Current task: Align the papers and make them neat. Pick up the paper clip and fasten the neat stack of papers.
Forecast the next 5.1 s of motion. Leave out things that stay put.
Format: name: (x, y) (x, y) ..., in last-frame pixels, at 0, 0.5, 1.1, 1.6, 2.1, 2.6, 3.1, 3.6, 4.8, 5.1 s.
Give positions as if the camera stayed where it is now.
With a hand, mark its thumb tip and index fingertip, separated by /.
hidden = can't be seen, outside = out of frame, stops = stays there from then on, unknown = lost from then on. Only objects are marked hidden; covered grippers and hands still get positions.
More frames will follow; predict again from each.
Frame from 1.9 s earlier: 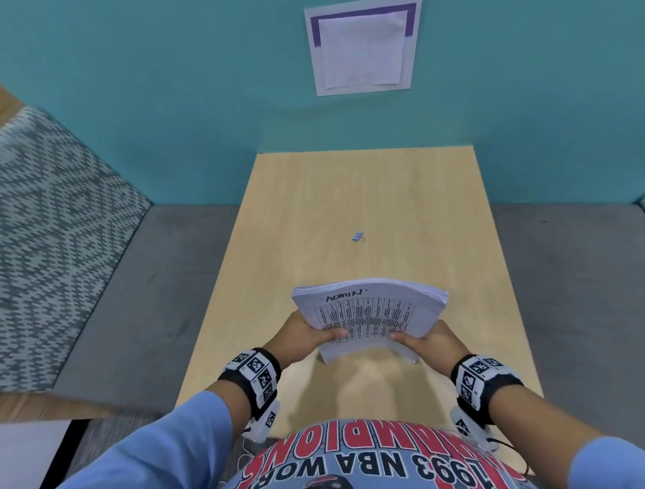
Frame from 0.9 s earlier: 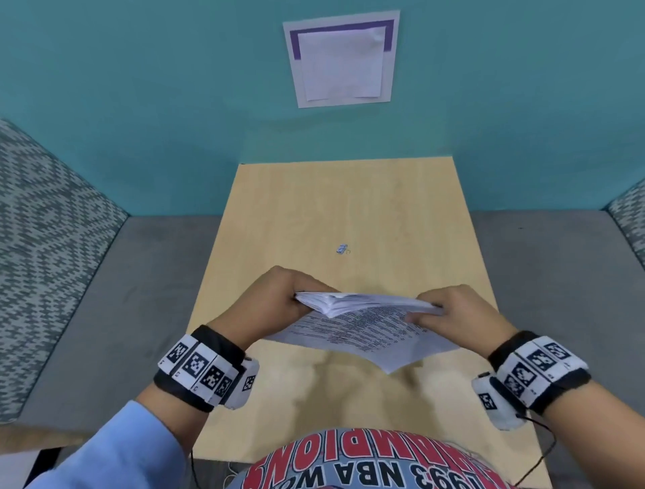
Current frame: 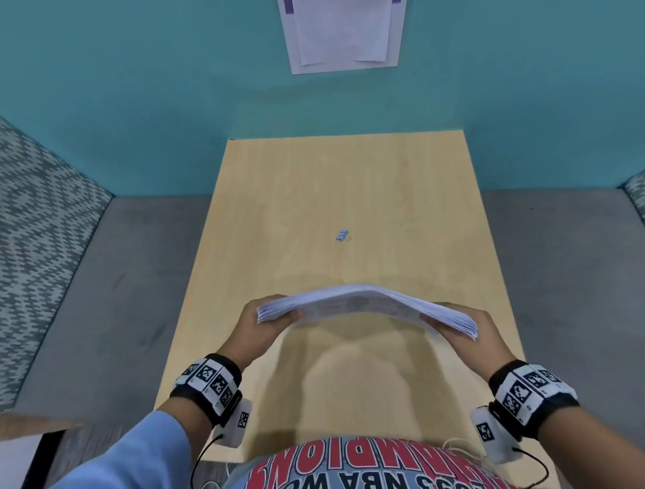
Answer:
stack of printed white papers: (365, 301) (374, 315) (354, 324) (357, 322) (357, 305) (359, 318) (371, 320) (372, 317) (229, 322) (239, 318)
left hand: (298, 312)/(300, 307) (305, 318)/(299, 324) (324, 290)/(320, 284) (331, 324)/(325, 270) (325, 292)/(330, 287) (332, 297)/(326, 254) (393, 285)/(393, 290) (401, 282)/(400, 286) (240, 266)/(231, 285) (255, 266)/(253, 280)
right hand: (426, 317)/(427, 321) (441, 326)/(447, 323) (383, 299)/(371, 290) (395, 314)/(387, 305) (390, 310)/(387, 313) (388, 312)/(386, 318) (416, 308)/(409, 294) (433, 296)/(425, 287) (343, 230)/(350, 251) (346, 235)/(349, 238)

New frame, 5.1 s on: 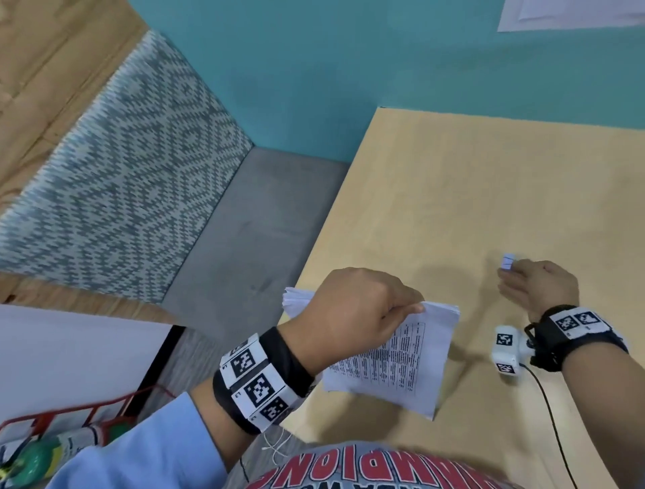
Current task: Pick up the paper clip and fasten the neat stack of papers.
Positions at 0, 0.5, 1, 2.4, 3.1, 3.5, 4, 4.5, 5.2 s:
stack of printed white papers: (383, 355) (466, 411) (528, 476) outside (492, 482) outside outside outside (574, 409)
small blue binder clip: (507, 262) (620, 387) outside outside (621, 456) outside outside outside outside
left hand: (415, 299)/(406, 312) (531, 372)/(501, 368) (623, 451)/(574, 435) (498, 475)/(529, 486) (589, 436)/(558, 420) outside/(618, 433) outside/(640, 429) outside (490, 366)/(495, 337)
right hand: (512, 265)/(517, 271) outside/(624, 377) outside outside (630, 476)/(622, 424) outside outside outside outside

